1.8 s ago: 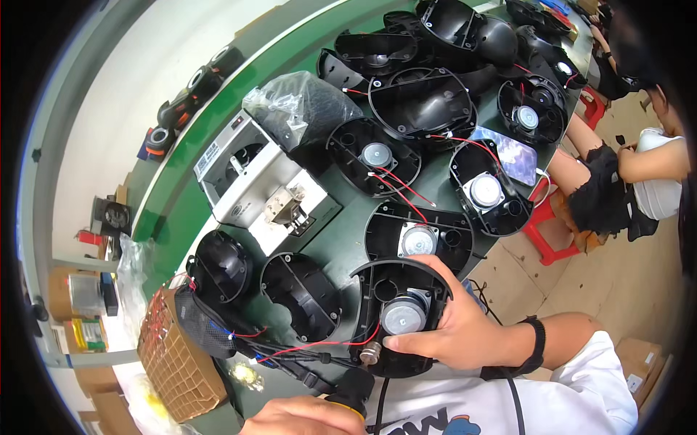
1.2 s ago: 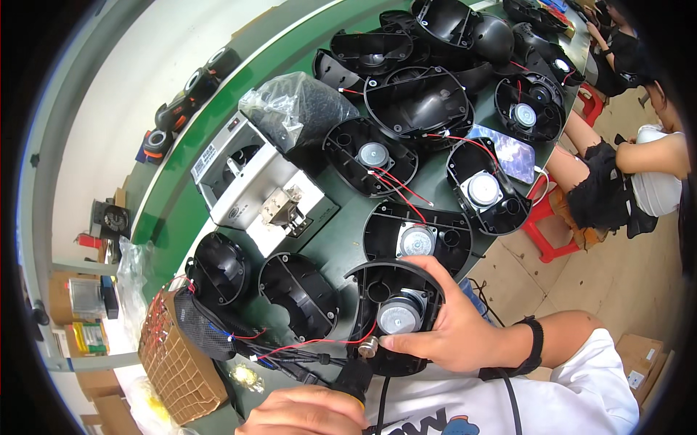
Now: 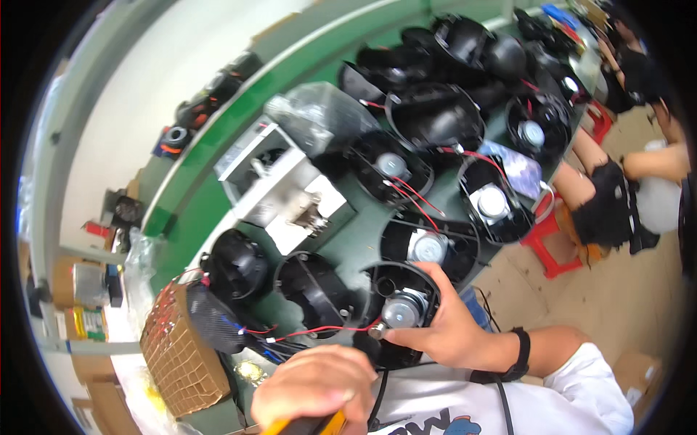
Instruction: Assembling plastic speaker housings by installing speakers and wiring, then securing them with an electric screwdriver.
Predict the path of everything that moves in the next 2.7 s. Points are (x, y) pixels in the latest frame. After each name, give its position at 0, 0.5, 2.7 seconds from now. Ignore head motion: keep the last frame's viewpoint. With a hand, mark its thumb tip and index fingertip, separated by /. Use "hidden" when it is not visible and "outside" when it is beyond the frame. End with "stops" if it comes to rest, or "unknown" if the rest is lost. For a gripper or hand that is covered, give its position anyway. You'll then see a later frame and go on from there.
black speaker housing with speaker and red wire: (401, 312) hidden (550, 102)
yellow electric screwdriver: (316, 411) (382, 200) (189, 218)
left hand: outside/(345, 401) (392, 302)/(345, 268) (310, 381)/(294, 385)
right hand: (389, 336)/(401, 273) (414, 279)/(406, 241) (560, 82)/(547, 92)

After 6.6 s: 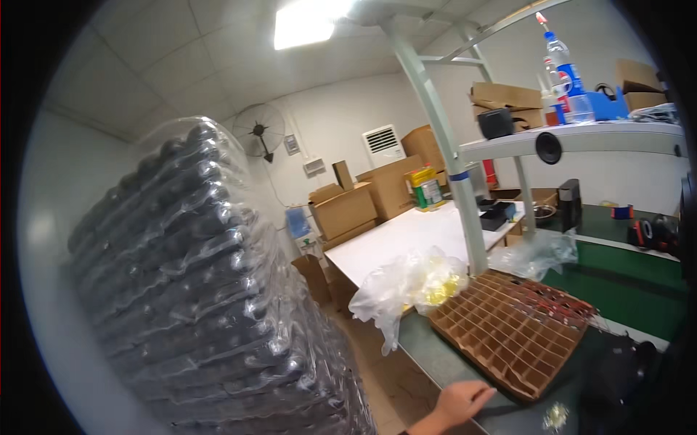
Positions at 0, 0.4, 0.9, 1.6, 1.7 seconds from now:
black mesh sling bag: (612, 386) (612, 386) (612, 386) (612, 386) (591, 390)
left hand: (492, 388)/(486, 388) (466, 402)/(457, 403) (475, 402)/(466, 406) (350, 403)/(345, 404) (367, 397)/(361, 400)

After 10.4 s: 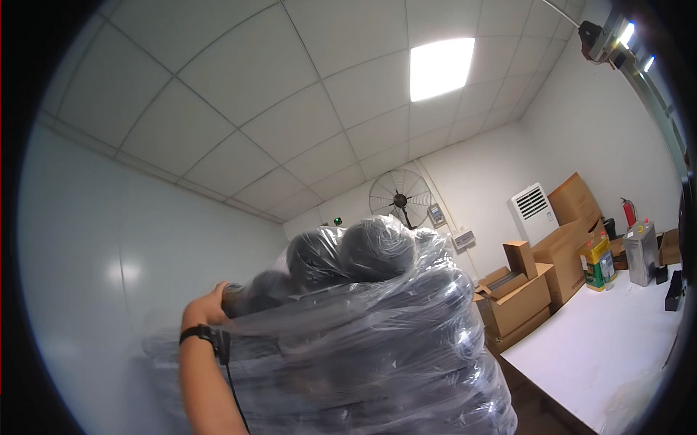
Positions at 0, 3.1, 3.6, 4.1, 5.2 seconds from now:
clear plastic bag of black housings: (343, 259) (388, 178) (417, 157) (496, 160) (673, 301)
left hand: (231, 332)/(224, 285) (307, 143)/(288, 148) (379, 55)/(347, 63) (483, 63)/(438, 48) (662, 177)/(648, 175)

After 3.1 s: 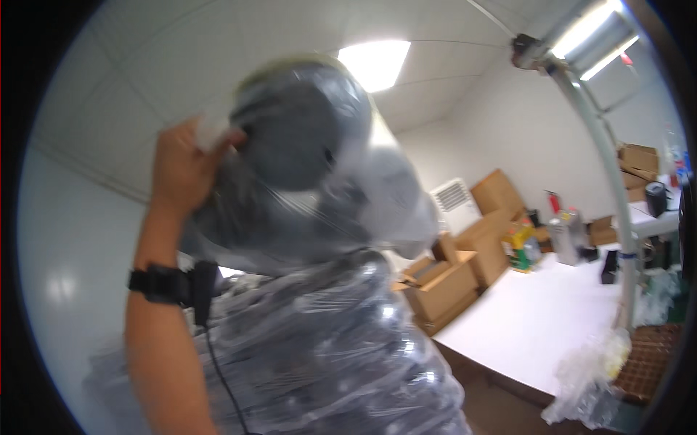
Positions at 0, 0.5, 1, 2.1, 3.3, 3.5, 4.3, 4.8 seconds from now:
clear plastic bag of black housings: (310, 169) (339, 150) (416, 152) (613, 274) (631, 316) (628, 324) (646, 337) (656, 336)
left hand: (240, 132)/(221, 137) (315, 54)/(283, 60) (408, 66)/(369, 51) (584, 167)/(569, 166) (649, 324)/(642, 325) (649, 331)/(644, 324) unknown

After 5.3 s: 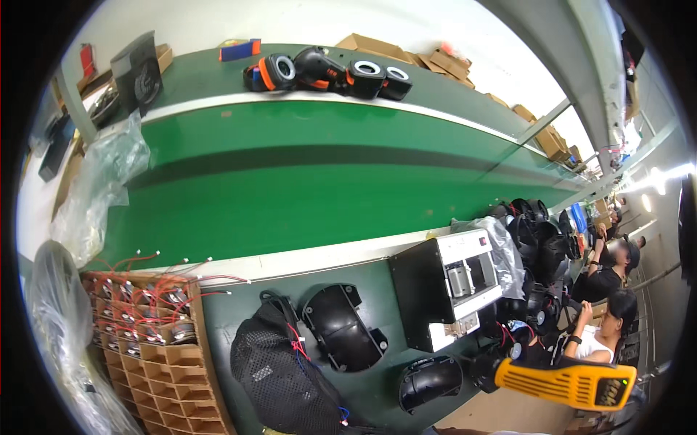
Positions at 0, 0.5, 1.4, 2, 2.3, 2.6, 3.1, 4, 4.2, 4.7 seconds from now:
clear plastic bag of black housings: (65, 337) (65, 337) (65, 337) (65, 337) (65, 337) (65, 337) (65, 337) hidden (67, 376) hidden
right hand: (416, 421)/(417, 416) (397, 401)/(396, 400) (400, 396)/(396, 398) (407, 418)/(407, 414) outside (467, 403)/(464, 390) (452, 403)/(464, 399) (159, 424)/(154, 394) (122, 362)/(125, 331) (104, 367)/(108, 353)

